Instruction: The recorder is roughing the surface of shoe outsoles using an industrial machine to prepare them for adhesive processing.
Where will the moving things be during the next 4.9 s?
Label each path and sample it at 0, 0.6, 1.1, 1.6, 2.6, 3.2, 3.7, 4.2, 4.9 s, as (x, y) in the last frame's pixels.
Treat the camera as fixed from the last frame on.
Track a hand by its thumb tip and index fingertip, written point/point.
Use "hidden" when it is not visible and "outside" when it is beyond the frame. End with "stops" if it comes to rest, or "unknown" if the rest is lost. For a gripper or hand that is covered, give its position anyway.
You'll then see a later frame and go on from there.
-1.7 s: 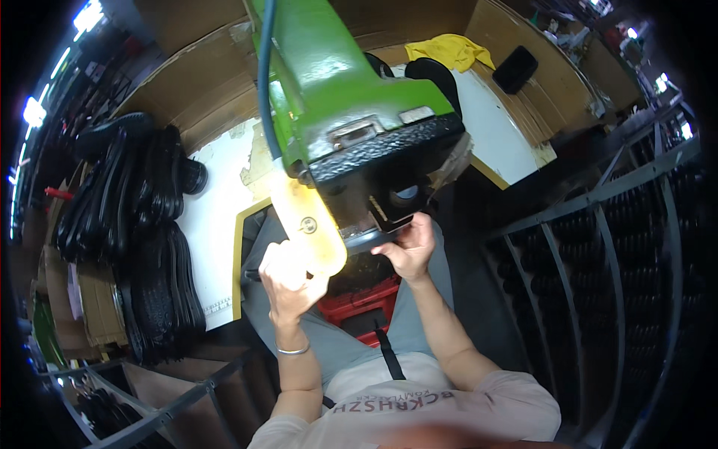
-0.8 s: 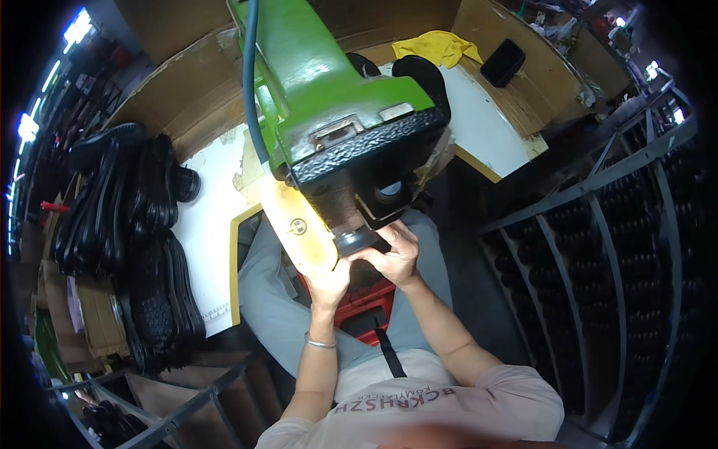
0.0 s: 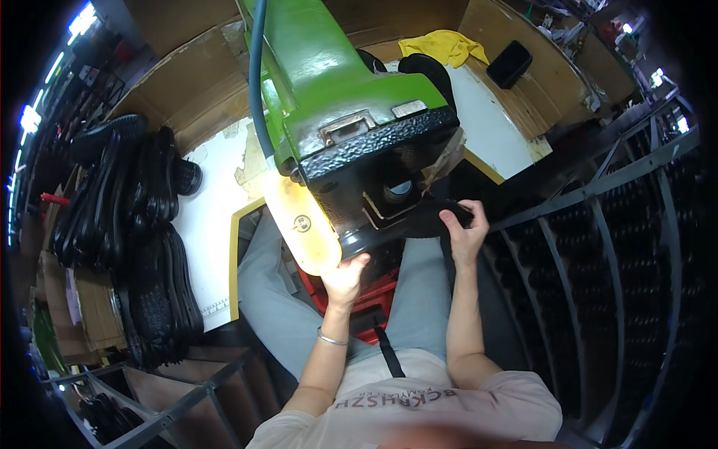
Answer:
black shoe outsole: (404, 227) (326, 268) (366, 236) (358, 237) (396, 273) (483, 89) (408, 66) stops
black shoe outsole: hidden hidden hidden hidden hidden hidden (278, 289) (367, 234) (363, 259)
left hand: (367, 255)/(344, 235) (331, 283)/(300, 262) (386, 255)/(345, 222) (359, 253)/(337, 233) (238, 208)/(227, 193) (218, 203)/(209, 194) (278, 315)/(270, 305) (320, 271)/(315, 255) (257, 235)/(261, 230)
right hand: (439, 212)/(455, 207) (367, 238)/(385, 206) (350, 259)/(347, 238) (427, 220)/(449, 202) (450, 260)/(450, 229) (476, 118)/(474, 96) (422, 171)/(427, 156) (410, 216)/(448, 164) (393, 249)/(408, 216)

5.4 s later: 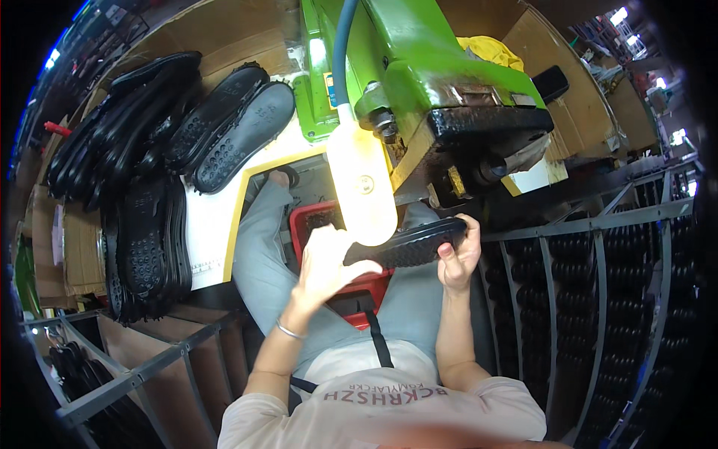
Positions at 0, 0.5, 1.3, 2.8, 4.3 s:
black shoe outsole: (404, 245) (397, 217) (372, 242) (398, 218) (403, 219)
left hand: (379, 270)/(360, 238) (383, 231)/(360, 217) (354, 251)/(335, 237) (351, 235)/(338, 216) (386, 235)/(365, 212)
right hand: (443, 247)/(456, 216) (432, 215)/(464, 185) (374, 226)/(405, 199) (454, 216)/(476, 191) (440, 219)/(455, 207)

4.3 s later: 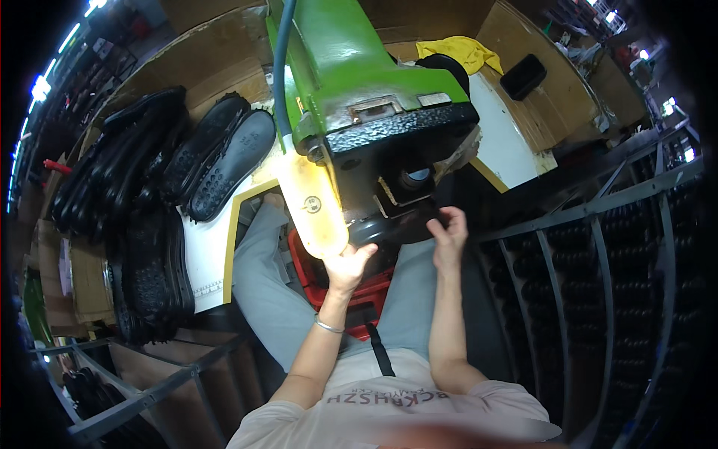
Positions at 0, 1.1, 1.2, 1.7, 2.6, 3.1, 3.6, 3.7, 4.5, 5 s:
black shoe outsole: (392, 228) (396, 227) (392, 228) (399, 223) (323, 244) (383, 233) (395, 225) (402, 223) (351, 256) (400, 244)
left hand: (373, 245)/(351, 225) (361, 250)/(343, 226) (348, 254)/(329, 233) (392, 246)/(357, 215) (282, 270)/(262, 249) (380, 251)/(349, 228) (359, 249)/(347, 233) (358, 249)/(347, 233) (336, 281)/(320, 262) (386, 297)/(394, 288)
right hand: (430, 224)/(444, 211) (453, 219)/(476, 207) (442, 223)/(465, 207) (429, 222)/(433, 208) (378, 231)/(413, 200) (418, 230)/(416, 207) (440, 217)/(469, 198) (450, 214)/(484, 193) (404, 228)/(416, 196) (411, 249)/(402, 232)

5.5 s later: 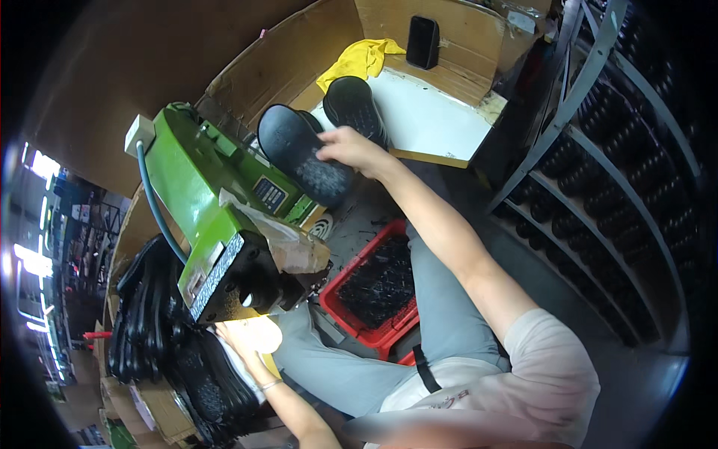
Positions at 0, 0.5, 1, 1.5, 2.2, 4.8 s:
black shoe outsole: (303, 155) (289, 142) (272, 124) hidden hidden hidden
black shoe outsole: (227, 315) (240, 332) (326, 318) (325, 292) (327, 298) (352, 272)
left hand: (249, 311)/(205, 304) (264, 339)/(250, 337) (330, 358)/(304, 347) (318, 328)/(298, 323) (331, 312)/(315, 311) (356, 284)/(332, 285)
right hand: (321, 160)/(312, 148) (298, 171)/(305, 156) (373, 249)/(363, 226) (375, 245)/(382, 200) (339, 287)/(341, 261) (380, 265)/(380, 253)

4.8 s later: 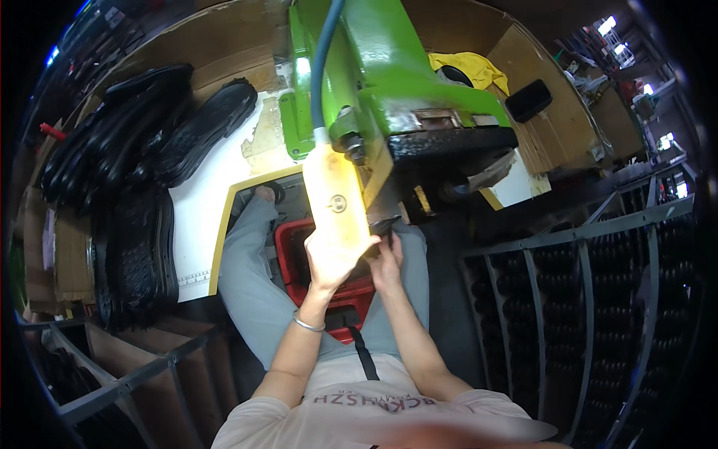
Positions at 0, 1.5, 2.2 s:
black shoe outsole: (379, 228) (406, 225) (326, 244)
left hand: (374, 240)/(354, 226) (362, 237)/(347, 227) (267, 266)/(250, 257)
right hand: (382, 237)/(385, 227) (445, 223)/(480, 210) (386, 237)/(421, 209)

